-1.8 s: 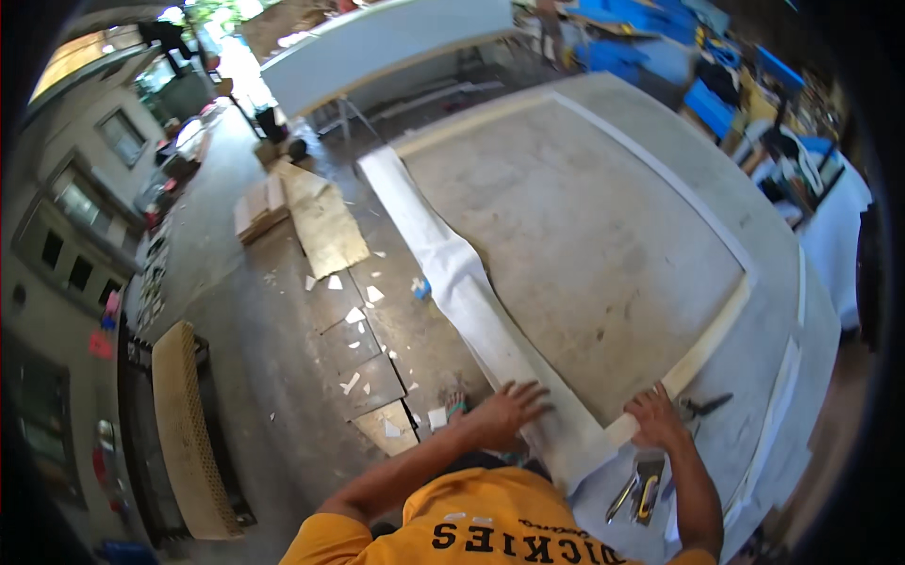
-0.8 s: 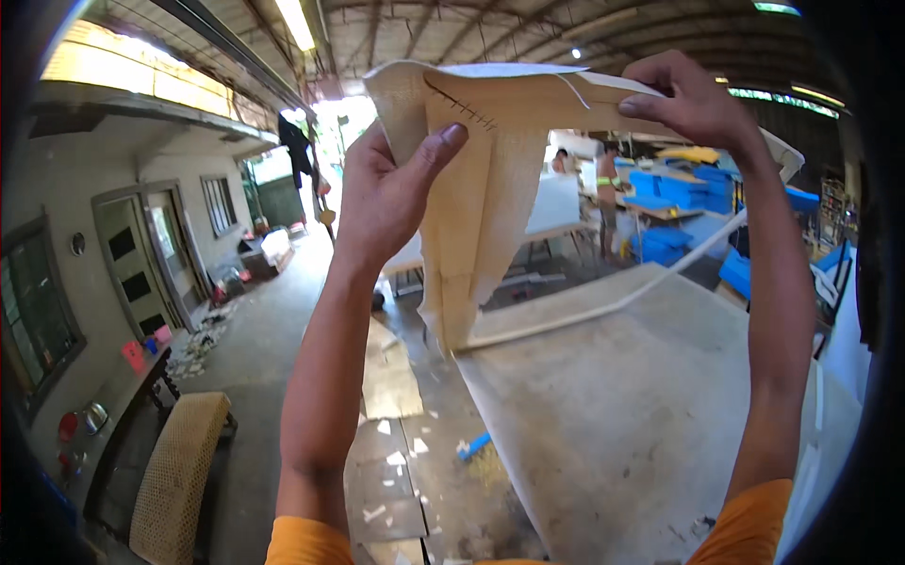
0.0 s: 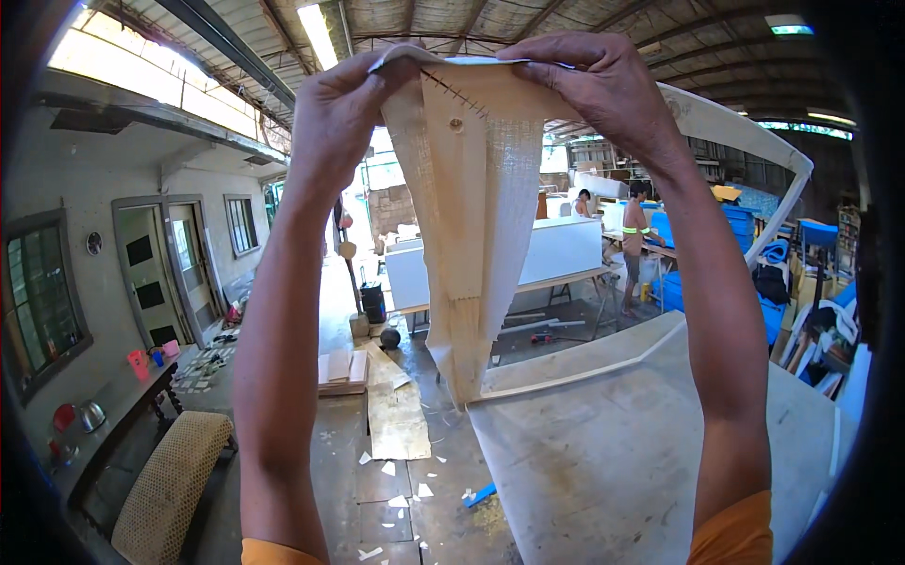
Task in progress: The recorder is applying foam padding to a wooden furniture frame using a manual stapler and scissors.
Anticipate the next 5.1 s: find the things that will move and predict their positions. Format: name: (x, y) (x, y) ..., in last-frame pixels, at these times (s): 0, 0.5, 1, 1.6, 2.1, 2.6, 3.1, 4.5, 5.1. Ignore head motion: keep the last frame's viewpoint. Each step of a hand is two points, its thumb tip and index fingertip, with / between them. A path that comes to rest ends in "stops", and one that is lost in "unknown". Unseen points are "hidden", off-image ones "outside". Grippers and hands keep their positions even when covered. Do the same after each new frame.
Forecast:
rectangular wooden frame: (458, 226) (458, 229) (458, 227) (455, 233) (462, 241) (468, 254) (458, 226) (448, 230) (461, 279)
wide white woven fabric strip: (509, 212) (506, 216) (505, 214) (504, 221) (502, 233) (497, 245) (500, 218) (492, 222) (475, 257)
left hand: (404, 62)/(404, 42) (390, 76)/(398, 59) (420, 19)/(434, 12) (463, 67)/(476, 60) (469, 59)/(483, 50) (467, 50)/(457, 48) (463, 54)/(471, 38) (463, 40)/(480, 33) (646, 271)/(656, 265)
right hand: (519, 71)/(497, 55) (524, 68)/(497, 53) (536, 81)/(498, 66) (525, 91)/(491, 78) (637, 140)/(624, 124) (710, 501)/(707, 505) (528, 83)/(508, 46) (487, 79)/(463, 67) (682, 352)/(683, 327)

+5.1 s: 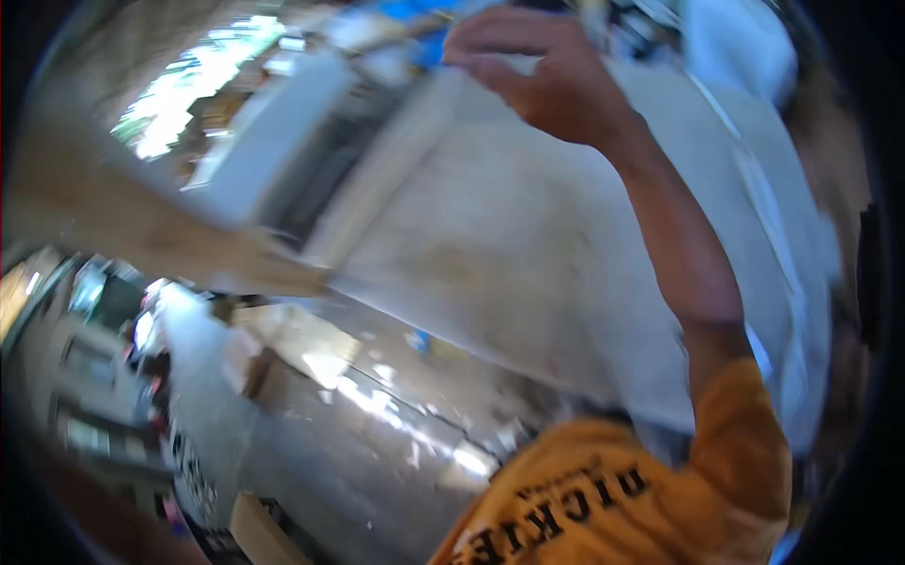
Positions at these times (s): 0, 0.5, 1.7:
rectangular wooden frame: (141, 226) (317, 251) (88, 221)
wide white woven fabric strip: (134, 191) hidden (45, 230)
metal stapler with yellow grip: hidden (686, 356) (70, 71)
left hand: (346, 17)/(358, 2) (598, 124)/(605, 115) unknown
right hand: (467, 69)/(447, 42) (691, 364)/(699, 359) unknown

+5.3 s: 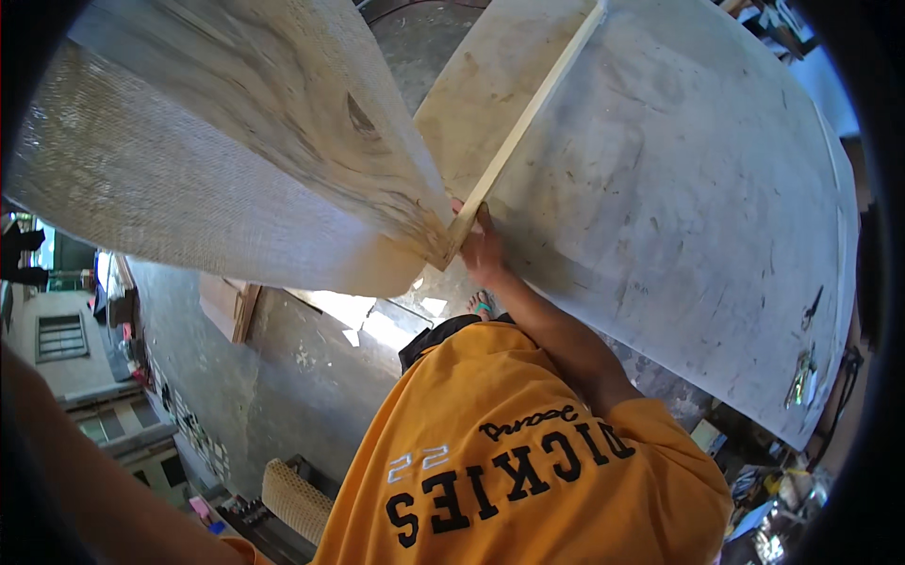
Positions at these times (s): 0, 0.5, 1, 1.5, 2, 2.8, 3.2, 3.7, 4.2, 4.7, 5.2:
rectangular wooden frame: (290, 99) (298, 73) (610, 212) (657, 298) (671, 326) (720, 349) (711, 339) (723, 351) (724, 352) (736, 363) (727, 358)
wide white woven fabric strip: hidden hidden (525, 228) (650, 330) (668, 355) (672, 356) (673, 350) (706, 363) (700, 363) (698, 368) (691, 365)
right hand: (479, 204)/(453, 212) (533, 226)/(494, 215) (745, 372)/(729, 362) (787, 354)/(773, 366) (769, 393)/(763, 400) (775, 395)/(770, 394) (770, 390)/(770, 389) (774, 395)/(778, 391) (771, 388)/(769, 391) stops

